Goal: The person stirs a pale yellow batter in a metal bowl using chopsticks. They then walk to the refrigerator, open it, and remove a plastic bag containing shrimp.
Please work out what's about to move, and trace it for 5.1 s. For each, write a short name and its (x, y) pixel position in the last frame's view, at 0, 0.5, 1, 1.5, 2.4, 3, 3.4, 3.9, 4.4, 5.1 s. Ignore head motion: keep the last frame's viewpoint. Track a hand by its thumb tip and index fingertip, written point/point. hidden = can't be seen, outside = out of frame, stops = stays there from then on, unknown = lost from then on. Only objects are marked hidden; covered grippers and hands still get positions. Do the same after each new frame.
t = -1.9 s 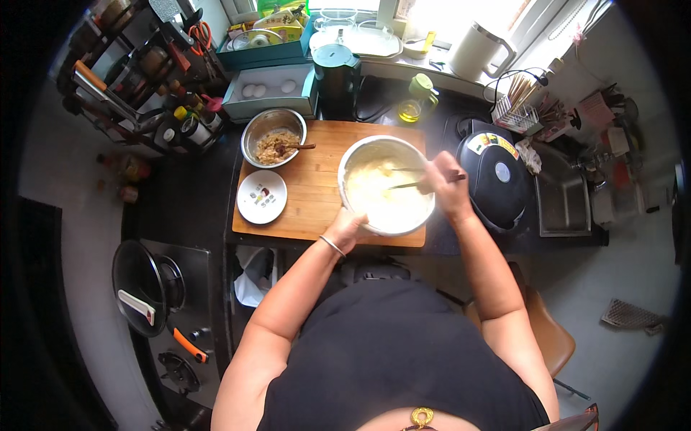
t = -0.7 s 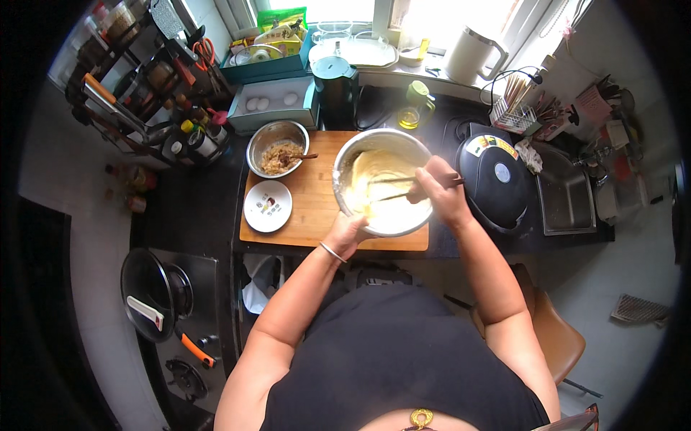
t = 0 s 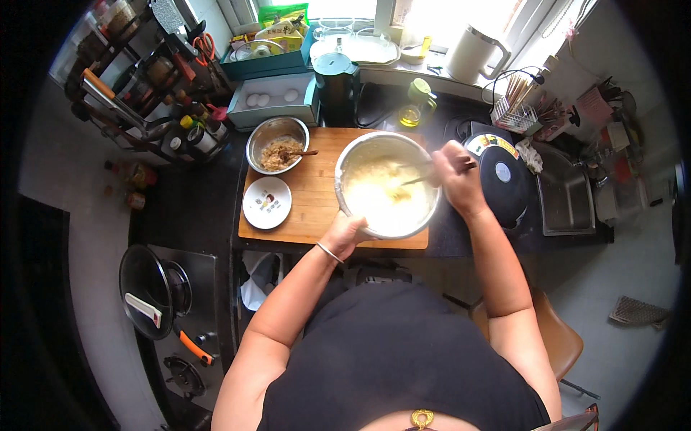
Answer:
large metal bowl of batter: (388, 185) (382, 183) (378, 181) (380, 180) (391, 180) (390, 181) (380, 176) (379, 176) stops
dark wooden chopstick: (434, 176) (441, 178) (436, 182) (433, 186) (424, 165) (416, 174) (439, 167) (464, 169) (460, 177) (432, 196)
dark wooden chopstick: (435, 165) (437, 170) (433, 172) (431, 173) (427, 155) (416, 165) (439, 153) (465, 156) (460, 164) (431, 185)
right hand: (435, 154)/(439, 164) (437, 156)/(441, 165) (435, 156)/(439, 165) (431, 160)/(435, 167) (433, 141)/(435, 151) (420, 150)/(423, 157) (452, 138)/(453, 148) (495, 151)/(488, 156) (498, 158)/(490, 167) (434, 182)/(435, 188)

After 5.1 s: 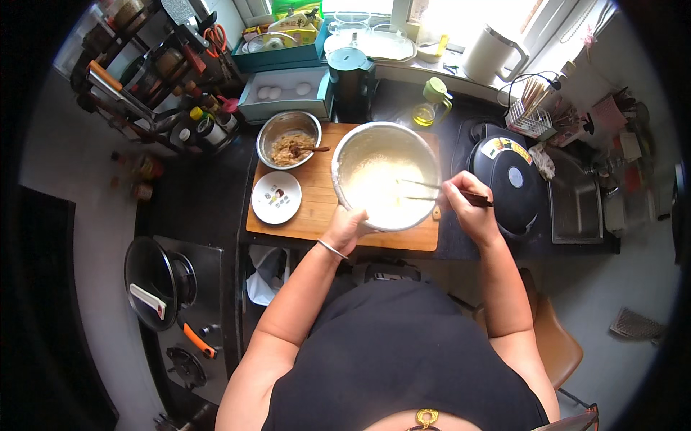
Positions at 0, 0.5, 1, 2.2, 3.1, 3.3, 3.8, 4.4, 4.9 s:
large metal bowl of batter: (387, 177) (395, 179) (389, 172) (395, 186) (406, 186) (397, 185) stops
dark wooden chopstick: (444, 199) (433, 202) (450, 189) (448, 174) (436, 171) (453, 169) (450, 180) (449, 175) (457, 175)
dark wooden chopstick: (444, 189) (430, 191) (448, 176) (445, 167) (437, 159) (450, 162) (448, 170) (448, 166) (455, 167)
left hand: (372, 212)/(377, 194) (378, 218)/(385, 195) (373, 211)/(378, 188) (382, 219)/(384, 200) (385, 217)/(391, 199) (378, 221)/(385, 200) stops
right hand: (447, 186)/(447, 192) (428, 190)/(433, 191) (447, 169)/(450, 177) (441, 152)/(447, 161) (443, 148)/(446, 159) (451, 149)/(455, 158) (449, 152)/(452, 161) (448, 153)/(449, 162) (454, 155)/(456, 164)

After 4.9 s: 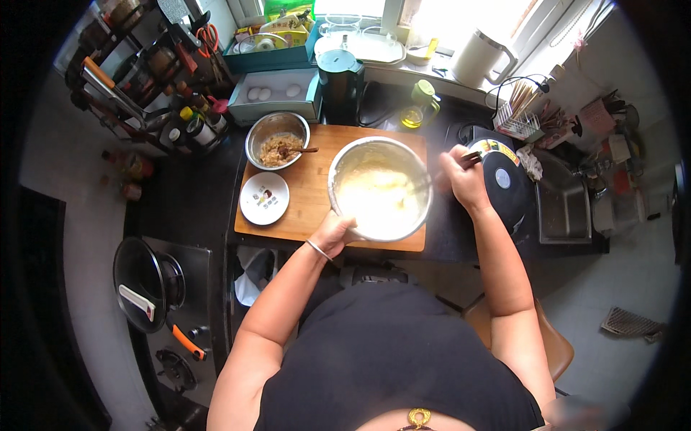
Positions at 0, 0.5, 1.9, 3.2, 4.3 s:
large metal bowl of batter: (380, 189) (368, 181) (390, 187) (379, 180) (381, 177)
dark wooden chopstick: (444, 177) (444, 182) (423, 176) (435, 189) (394, 207)
dark wooden chopstick: (443, 169) (444, 168) (425, 164) (433, 177) (397, 202)
right hand: (442, 157)/(443, 166) (457, 161)/(454, 168) (431, 156)/(426, 165) (439, 163)/(437, 173) (398, 208)/(399, 205)

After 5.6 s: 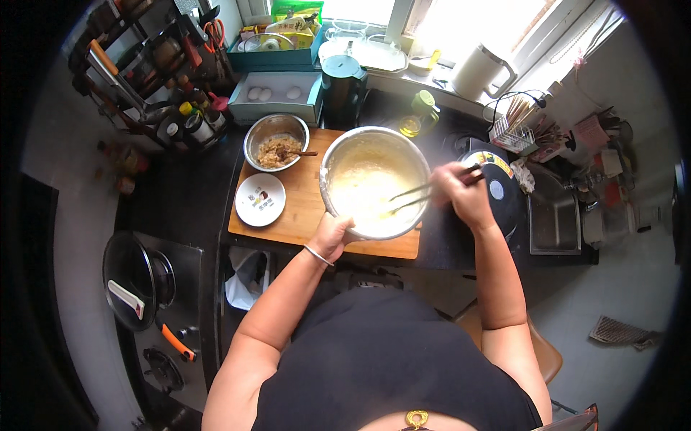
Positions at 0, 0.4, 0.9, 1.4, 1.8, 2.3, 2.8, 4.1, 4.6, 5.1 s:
large metal bowl of batter: (376, 183) (386, 187) (380, 186) (374, 187) (374, 189) (362, 183) (372, 186) (362, 193) stops
dark wooden chopstick: (435, 194) (427, 178) (445, 181) (431, 190) (443, 179) (424, 219) (412, 208) (357, 232) (338, 229) (335, 229)
dark wooden chopstick: (434, 183) (427, 169) (444, 172) (430, 180) (443, 169) (426, 210) (412, 200) (373, 239) (383, 228) (376, 234)
left hand: (357, 223)/(365, 201) (361, 223)/(367, 202) (358, 225)/(363, 204) (353, 223)/(359, 205) (349, 223)/(354, 207) (345, 218)/(350, 205) (354, 216)/(360, 202) (363, 230)/(368, 232) (341, 228)/(342, 231) (334, 228)/(337, 228)
right hand: (438, 173)/(433, 178) (435, 161)/(427, 164) (448, 157)/(441, 168) (436, 164)/(432, 173) (462, 161)/(454, 166) (430, 202)/(432, 212) (411, 198)/(409, 202) (374, 244)/(375, 238) (385, 235)/(386, 231) (379, 240)/(378, 236)

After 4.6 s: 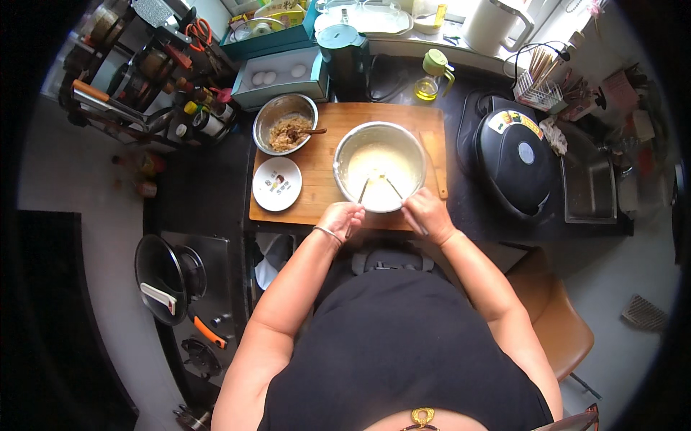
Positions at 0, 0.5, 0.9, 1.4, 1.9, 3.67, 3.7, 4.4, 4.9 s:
dark wooden chopstick: (358, 206) (355, 206) (356, 206) (357, 205) (365, 202) (358, 190) (359, 189) (382, 200) (418, 178)
dark wooden chopstick: (404, 203) (396, 209) (406, 199) (406, 202) (415, 185) (432, 173) (432, 172) (389, 209) (418, 170)
left hand: (361, 205)/(363, 207) (355, 205)/(358, 205) (353, 207)/(359, 206) (355, 207)/(360, 207) (360, 216)/(364, 206) (353, 212)/(357, 196) (351, 212)/(355, 195) (378, 198)/(378, 198) (362, 197)/(366, 196)
right hand: (407, 210)/(407, 205) (400, 216)/(399, 212) (407, 205)/(408, 201) (407, 207)/(408, 203) (418, 185)/(416, 187) (447, 166)/(443, 175) (449, 165)/(444, 175) (388, 221)/(378, 204) (421, 168)/(426, 173)

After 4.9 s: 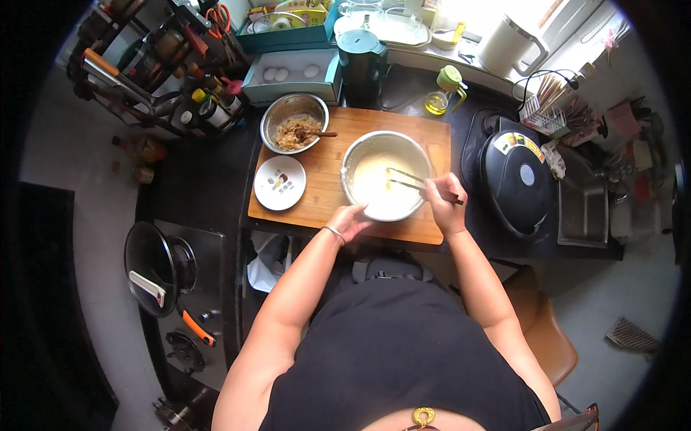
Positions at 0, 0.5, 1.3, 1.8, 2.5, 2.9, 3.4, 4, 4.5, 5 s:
large metal bowl of batter: (387, 176) (398, 183) (410, 174) (404, 172) (402, 170) (404, 172) (384, 158) (406, 169) (398, 175) (405, 175)
dark wooden chopstick: (424, 191) (431, 183) (455, 168) (466, 166) (455, 177) (468, 162) (454, 199) (438, 187) (440, 194) (403, 217)
dark wooden chopstick: (424, 182) (431, 173) (457, 158) (466, 155) (451, 168) (466, 151) (454, 192) (439, 177) (440, 183) (407, 213)
left hand: (365, 204)/(368, 203) (380, 218)/(383, 198) (390, 213)/(396, 194) (384, 210)/(388, 193) (383, 208)/(388, 188) (382, 210)/(387, 193) (370, 200)/(373, 181) (388, 209)/(394, 188) (378, 213)/(386, 192) (381, 216)/(391, 195)
right hand: (428, 181)/(432, 186) (434, 167)/(430, 172) (457, 146)/(454, 155) (461, 144)/(460, 154) (450, 153)/(450, 164) (466, 140)/(465, 151) (462, 178)/(466, 192) (437, 174)/(438, 180) (450, 179)/(447, 187) (411, 220)/(418, 223)

